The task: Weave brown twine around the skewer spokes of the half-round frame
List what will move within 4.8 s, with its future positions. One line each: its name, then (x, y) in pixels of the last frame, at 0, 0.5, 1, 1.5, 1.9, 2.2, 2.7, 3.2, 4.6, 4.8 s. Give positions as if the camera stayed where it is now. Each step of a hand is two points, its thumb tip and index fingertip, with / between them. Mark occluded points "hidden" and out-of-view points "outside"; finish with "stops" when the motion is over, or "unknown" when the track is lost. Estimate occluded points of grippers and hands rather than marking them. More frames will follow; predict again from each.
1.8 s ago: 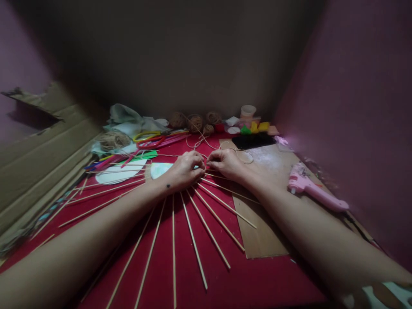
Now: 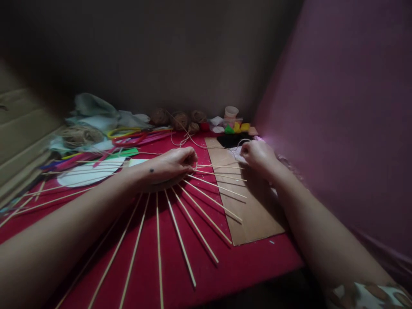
half-round frame with skewer spokes: (154, 173) (153, 174) (156, 176) (155, 176) (160, 178) (160, 180) (159, 178) (157, 177) (155, 178) (153, 177)
brown twine strand: (225, 164) (200, 139) (195, 153) (195, 150) (194, 158) (193, 161) (210, 169) (222, 166) (180, 138) (187, 161)
left hand: (194, 170)/(194, 165) (201, 164)/(201, 166) (196, 160)/(194, 164) (198, 160)/(198, 162) (194, 166)/(196, 164) (192, 170)/(191, 171) (189, 169)/(191, 173) (189, 165)/(190, 168) (191, 167)/(191, 172) (178, 172)/(176, 175)
right hand: (244, 154)/(242, 155) (205, 117)/(204, 120) (201, 164)/(198, 166) (192, 169)/(189, 168) (194, 168)/(195, 170) (192, 165)/(193, 167) (221, 167)/(224, 165) (238, 172)/(243, 168) (189, 133)/(193, 124) (193, 169)/(192, 163)

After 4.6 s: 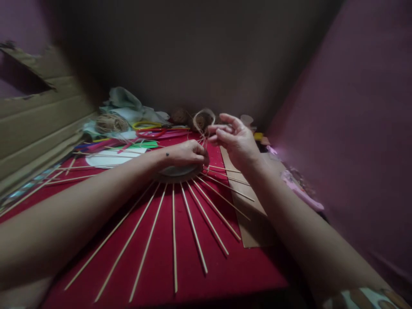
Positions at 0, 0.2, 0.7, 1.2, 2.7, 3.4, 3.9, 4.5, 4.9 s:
brown twine strand: (204, 136) (206, 159) (199, 162) (198, 163) (197, 174) (206, 185) (229, 197) (229, 195) (238, 189)
left hand: (209, 164)/(208, 170) (198, 167)/(194, 170) (194, 182)/(190, 191) (191, 182)/(191, 190) (197, 185)/(200, 188) (223, 217)/(235, 219) (247, 241)/(246, 239) (251, 251)/(254, 242) (266, 251)/(261, 245)
right hand: (215, 132)/(218, 124) (209, 168)/(209, 162) (207, 171)/(204, 171) (206, 171)/(204, 171) (204, 180)/(200, 186) (203, 181)/(201, 186) (200, 183)/(200, 183) (205, 180)/(199, 177) (206, 181)/(202, 178)

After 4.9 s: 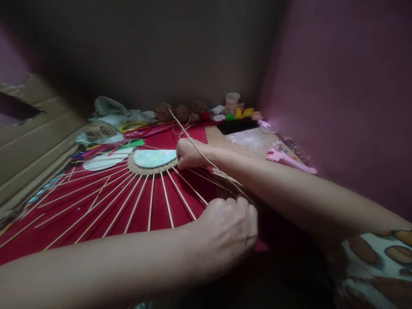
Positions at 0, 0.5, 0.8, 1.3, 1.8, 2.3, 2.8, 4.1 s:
brown twine strand: (216, 168) (215, 166) (217, 170) (150, 145) (125, 146) (117, 150) (103, 157) (103, 161)
left hand: (243, 222)/(242, 218) (243, 219)/(244, 212) (238, 229)/(238, 230) (127, 156)/(116, 175) (93, 167)/(94, 183) (151, 171)/(152, 172) (149, 173)/(152, 180) (148, 181)/(149, 185)
right hand: (183, 166)/(182, 164) (183, 165)/(182, 164) (183, 166)/(182, 165) (183, 163)/(182, 166) (185, 162)/(178, 159) (181, 168)/(175, 168) (192, 155)/(179, 148) (172, 174)/(167, 175)

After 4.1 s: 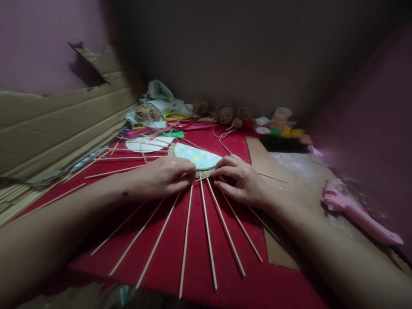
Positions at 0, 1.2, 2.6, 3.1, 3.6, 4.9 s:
brown twine strand: (154, 146) (227, 186) (212, 203) (198, 156) (187, 148) (190, 148)
left hand: (189, 180)/(188, 185) (254, 289)/(249, 295) outside (158, 161)/(160, 157) (153, 157)/(151, 157) (185, 169)/(178, 176)
right hand: (216, 181)/(210, 180) (219, 180)/(215, 187) (218, 179)/(216, 185) (220, 182)/(215, 188) (220, 182)/(212, 175) (215, 185)/(197, 176)

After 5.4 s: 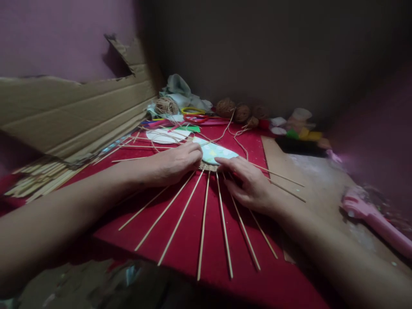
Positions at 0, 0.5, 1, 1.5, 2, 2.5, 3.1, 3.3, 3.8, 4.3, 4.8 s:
brown twine strand: (207, 143) (202, 146) (205, 171) (203, 205) (183, 213) (197, 147) (210, 146) (211, 145) (211, 144) (207, 140) (204, 128)
ball of brown twine: (225, 108) (225, 108) (225, 108) (230, 117) (218, 133) (222, 129) (222, 129) (222, 129) (222, 129) (216, 121) (226, 95)
left hand: (198, 162)/(194, 170) (190, 168)/(187, 170) (199, 254)/(184, 262) outside (146, 210)/(142, 212) (182, 123)/(179, 125) (201, 160)/(195, 165) (202, 157)/(195, 163) (196, 157)/(196, 163) stops
right hand: (229, 179)/(213, 163) (223, 186)/(209, 169) (218, 194)/(206, 180) (220, 192)/(210, 189) (223, 187)/(209, 183) (223, 188)/(211, 188) (223, 188)/(209, 186) (223, 187)/(210, 184) (239, 146)/(231, 138) (217, 121)/(222, 118) (230, 60)/(233, 64)

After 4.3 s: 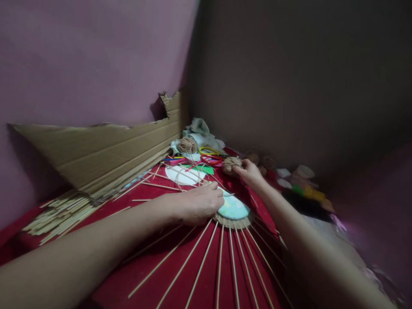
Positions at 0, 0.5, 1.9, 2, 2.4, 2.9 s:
half-round frame with skewer spokes: (230, 209) (231, 210) (231, 209) (231, 210) (226, 206) (224, 202)
brown twine strand: (225, 191) (224, 179) (232, 195) (232, 197) (223, 189) (228, 196)
ball of brown twine: (232, 167) (246, 149) (258, 147) (253, 140) (226, 150) (226, 150)
right hand: (233, 168)/(236, 164) (253, 126)/(254, 127) (259, 148)/(268, 142) (262, 144)/(272, 137) (231, 207)/(227, 205) (225, 219)/(223, 223)

